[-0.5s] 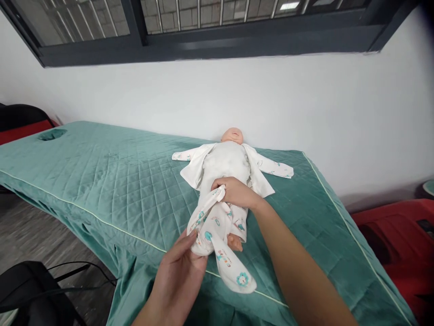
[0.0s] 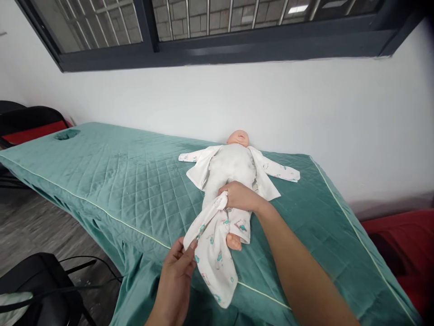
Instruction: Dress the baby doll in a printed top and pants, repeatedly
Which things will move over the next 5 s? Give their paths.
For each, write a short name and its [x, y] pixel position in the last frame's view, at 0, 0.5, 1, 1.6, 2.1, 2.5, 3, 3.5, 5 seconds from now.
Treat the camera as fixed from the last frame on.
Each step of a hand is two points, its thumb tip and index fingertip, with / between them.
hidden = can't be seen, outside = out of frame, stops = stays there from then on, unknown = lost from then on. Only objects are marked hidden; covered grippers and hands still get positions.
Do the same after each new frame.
white printed baby pants: [217, 237] [216, 237] [214, 223] [218, 210] [223, 201] [224, 203] [224, 205] [224, 200] [223, 199]
left hand: [199, 238]/[198, 238] [201, 229]/[201, 237] [200, 205]/[201, 207] [202, 182]/[205, 178] [206, 175]/[209, 171] [206, 176]/[209, 171] [211, 175]/[215, 172] [232, 176]/[226, 178] [218, 168]/[221, 166]
right hand: [221, 204]/[222, 205] [217, 208]/[224, 207] [218, 206]/[218, 202] [221, 192]/[216, 187] [226, 179]/[222, 176] [233, 175]/[226, 173] [242, 171]/[238, 170] [239, 173]/[237, 172] [247, 174]/[253, 182]

